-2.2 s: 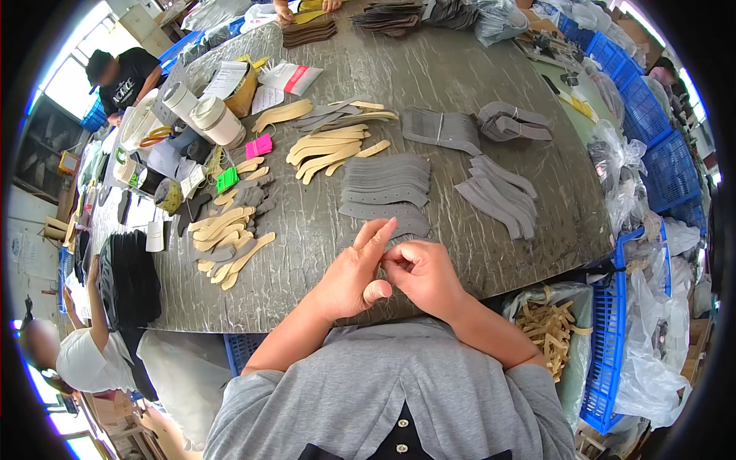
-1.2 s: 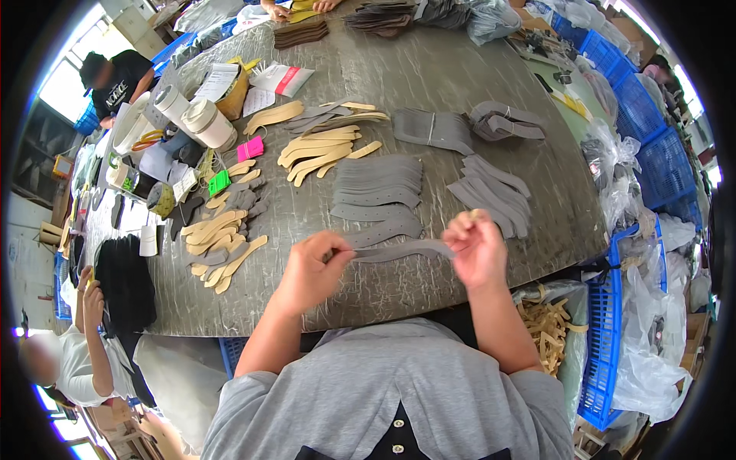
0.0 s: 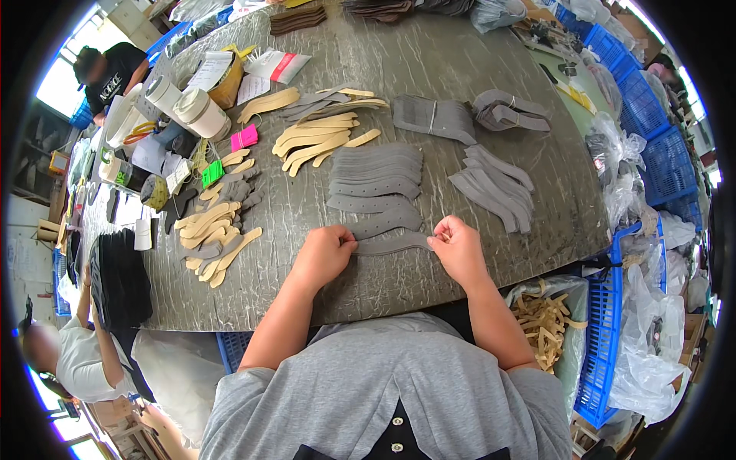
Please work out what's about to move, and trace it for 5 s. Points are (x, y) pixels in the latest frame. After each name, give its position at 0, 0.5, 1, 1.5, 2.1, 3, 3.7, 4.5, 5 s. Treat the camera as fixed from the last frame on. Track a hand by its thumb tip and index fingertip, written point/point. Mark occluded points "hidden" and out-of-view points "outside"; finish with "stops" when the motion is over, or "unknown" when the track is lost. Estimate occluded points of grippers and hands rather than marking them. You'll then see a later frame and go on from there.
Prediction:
gray curved adhesive strip: (392, 244) (384, 244) (375, 244) hidden hidden hidden hidden hidden hidden
gray curved adhesive strip: hidden hidden hidden hidden hidden (368, 276) (401, 242) (387, 242) (386, 243)
gray perforated shoe piece: (385, 223) (385, 223) (403, 236) (485, 191) (491, 204) stops
tan backing paper scraps: hidden (475, 271) (436, 261) (532, 235) (493, 251) (403, 283) (432, 255) (456, 243) (444, 241)
left hand: (352, 244)/(350, 242) (353, 244)/(349, 243) (352, 244)/(350, 242) (361, 247)/(365, 233) (408, 297)/(400, 226) (374, 239)/(388, 229) (355, 253)/(351, 251) (338, 242)/(332, 249) (343, 242)/(337, 245)
right hand: (430, 239)/(438, 235) (425, 250)/(412, 242) (384, 265)/(365, 251) (490, 198)/(490, 192) (381, 282)/(381, 274) (394, 255)/(396, 259) (453, 214)/(451, 217) (430, 245)/(438, 243) (426, 243)/(436, 241)

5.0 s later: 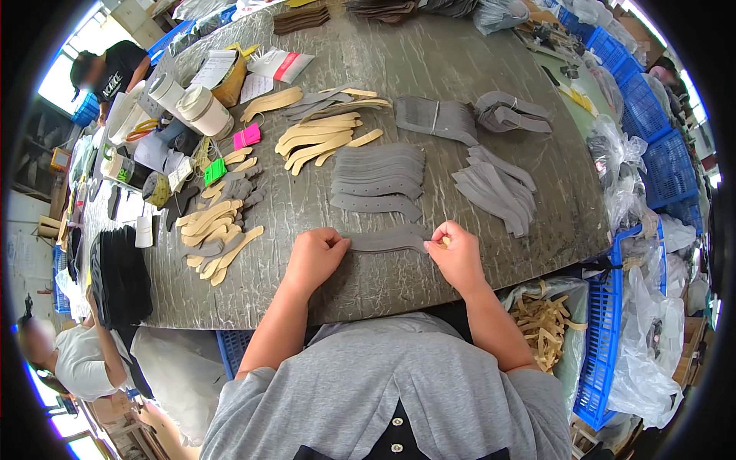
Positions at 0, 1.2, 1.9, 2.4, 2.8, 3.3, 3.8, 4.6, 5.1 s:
gray curved adhesive strip: (388, 243) (372, 247) hidden hidden hidden hidden hidden hidden hidden
gray curved adhesive strip: hidden hidden hidden hidden hidden (385, 275) (390, 249) (386, 238) (387, 237)
gray perforated shoe piece: (389, 232) (374, 242) (494, 213) stops
tan backing paper scraps: (445, 242) (457, 267) (399, 263) (411, 259) (399, 271) (412, 267) (440, 239) (449, 252) (447, 232)
left hand: (344, 242)/(338, 244) (355, 248)/(348, 251) (415, 287)/(397, 217) (380, 251)/(389, 225) (403, 305)/(395, 220) (370, 232)/(375, 225) (363, 265)/(359, 260) (338, 233)/(329, 227) (345, 241)/(339, 246)
right hand: (427, 244)/(437, 242) (392, 254)/(391, 243) (384, 273)/(380, 260) (383, 263)/(380, 263) (378, 282)/(385, 277) (404, 248)/(400, 250) (443, 220)/(440, 217) (426, 243)/(431, 243) (427, 234)/(435, 231)

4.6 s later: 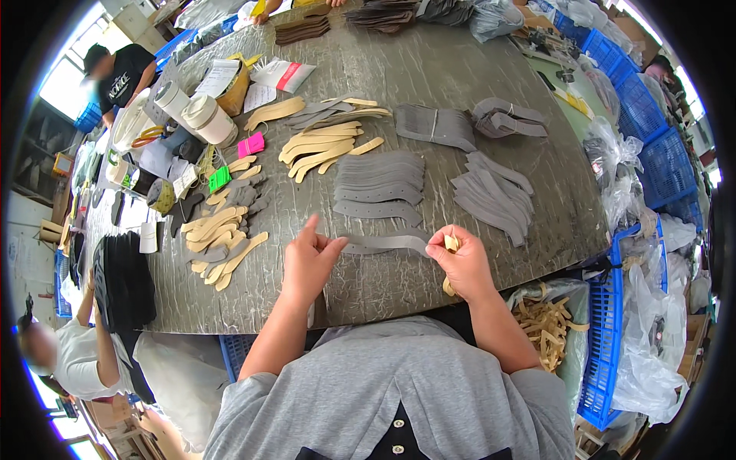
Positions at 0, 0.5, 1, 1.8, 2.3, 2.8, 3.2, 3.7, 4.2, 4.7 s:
gray curved adhesive strip: (388, 243) (389, 242) (388, 242) (370, 247) (410, 244) hidden hidden hidden hidden hidden
gray perforated shoe piece: (379, 248) (379, 248) (379, 248) (371, 247) (410, 243) (481, 216) stops
tan backing paper scraps: (450, 255) (447, 236) (439, 234) (454, 265) (431, 267) (401, 269) (403, 268) (406, 267) (408, 266) (404, 295)
left hand: (341, 239)/(332, 233) (348, 246)/(341, 252) (351, 247)/(342, 248) (351, 247)/(345, 247) (375, 244)/(362, 246) (420, 290)/(400, 224) (413, 297)/(396, 224) (409, 299)/(396, 223) (383, 257)/(391, 233) (391, 262)/(394, 242)
right hand: (427, 247)/(431, 247) (428, 238)/(435, 236) (425, 238)/(434, 234) (392, 255)/(380, 239) (438, 242)/(440, 239) (386, 281)/(385, 266) (384, 282)/(383, 273) (380, 282)/(386, 275) (383, 271)/(386, 273) (398, 261)/(393, 260)

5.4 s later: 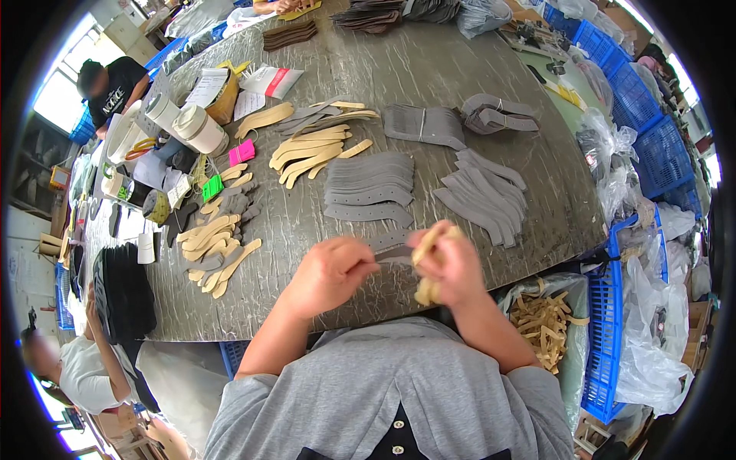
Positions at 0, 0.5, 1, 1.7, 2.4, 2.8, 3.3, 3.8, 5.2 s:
gray curved adhesive strip: (394, 261) (384, 269) (372, 265) (380, 244) (381, 244) (363, 246) (365, 251) (377, 248) hidden
gray curved adhesive strip: hidden (353, 295) (354, 289) hidden hidden hidden hidden (375, 277) (418, 266)
gray perforated shoe piece: (389, 240) (389, 240) (389, 240) (389, 240) (389, 240) (371, 240) (331, 249) (345, 246) (483, 212)
bunch of paper-backed strips: hidden (293, 317) (296, 321) hidden hidden hidden (321, 308) (320, 300) (389, 289)
tan backing paper scraps: (428, 264) (554, 303) hidden hidden hidden hidden hidden hidden hidden
left hand: (372, 266)/(366, 262) (328, 278)/(324, 279) (327, 273)/(323, 275) (343, 246)/(336, 248) (345, 246)/(339, 247) (349, 244)/(340, 244) (355, 243)/(349, 242) (354, 234)/(359, 233) (421, 240)/(420, 236)
right hand: (434, 239)/(432, 243) (547, 314)/(551, 311) (413, 259)/(419, 258) (418, 240)/(424, 242) (418, 244)/(427, 245) (381, 275)/(375, 245) (373, 267)/(373, 247) (386, 248)/(388, 246) (426, 249)/(421, 252)

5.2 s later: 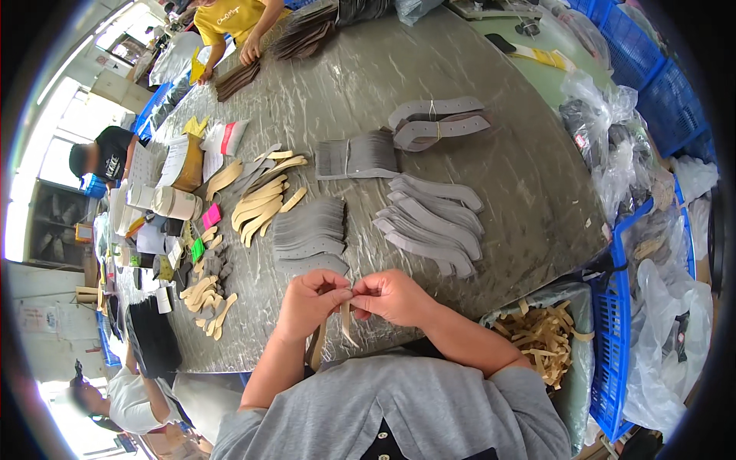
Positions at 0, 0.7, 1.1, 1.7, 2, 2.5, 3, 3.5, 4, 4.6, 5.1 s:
gray curved adhesive strip: (346, 319) (304, 337) (309, 326) (321, 320) (322, 318) (350, 319) (276, 254) (288, 299) (327, 309) (331, 308) (332, 307)
fanned stack of gray shoe pieces: (309, 233) (309, 233) (309, 233) (309, 233) (309, 233) (309, 233) (309, 233) (304, 287) (296, 286) stops
bunch of paper-backed strips: (316, 343) (289, 365) hidden hidden hidden hidden (268, 350) (261, 370) (276, 361) hidden hidden
left hand: (349, 292)/(348, 288) (303, 315)/(302, 309) (302, 322)/(300, 319) (313, 320)/(313, 313) (316, 320)/(313, 313) (305, 323)/(300, 321) (249, 294)/(242, 282) (256, 319)/(257, 318) (292, 311)/(293, 310) (300, 311)/(298, 308) (301, 310)/(300, 308)
right hand: (352, 302)/(350, 303) (312, 325)/(311, 322) (310, 319)/(313, 318) (323, 312)/(323, 309) (326, 312)/(323, 311) (477, 302)/(483, 306) (346, 281)/(341, 247) (321, 321)/(314, 270) (359, 304)/(362, 300) (365, 304)/(369, 297) (368, 304)/(365, 295)

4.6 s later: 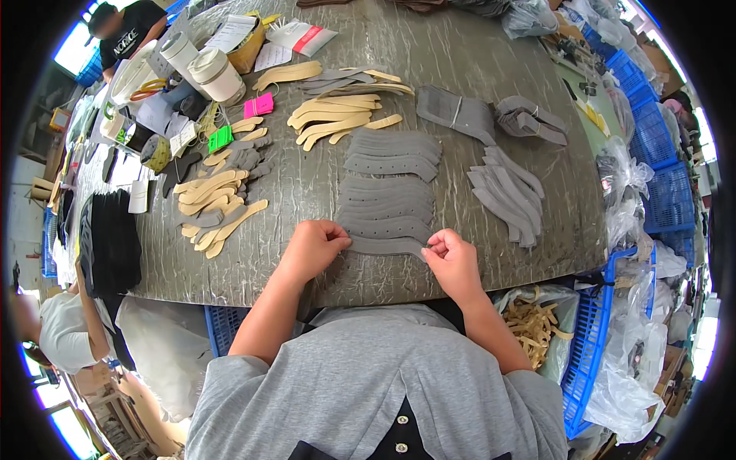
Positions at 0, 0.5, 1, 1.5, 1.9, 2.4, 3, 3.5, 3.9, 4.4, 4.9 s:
gray curved adhesive strip: hidden hidden hidden hidden hidden hidden hidden hidden (386, 277) (385, 243) (386, 244)
bunch of paper-backed strips: hidden hidden hidden (317, 307) (326, 307) (339, 308) (358, 309) (331, 304) (314, 300) (296, 296) hidden
tan backing paper strip: hidden hidden hidden hidden hidden hidden hidden hidden (396, 245) (465, 272) (437, 287)
left hand: (347, 241)/(343, 239) (349, 241)/(344, 239) (349, 241)/(344, 237) (363, 235)/(359, 211) (403, 263)/(383, 198) (405, 284)/(393, 213) (376, 254)/(399, 221) (397, 303)/(406, 227) (383, 245)/(393, 227) (336, 236)/(334, 233) (346, 238)/(342, 236)
right hand: (425, 251)/(430, 245) (425, 252)/(427, 242) (408, 266)/(396, 250) (484, 219)/(484, 210) (370, 260)/(368, 255) (369, 269)/(369, 263) (381, 268)/(379, 271) (372, 277)/(376, 274) (397, 250)/(394, 255) (472, 227)/(474, 226) (425, 250)/(432, 246)

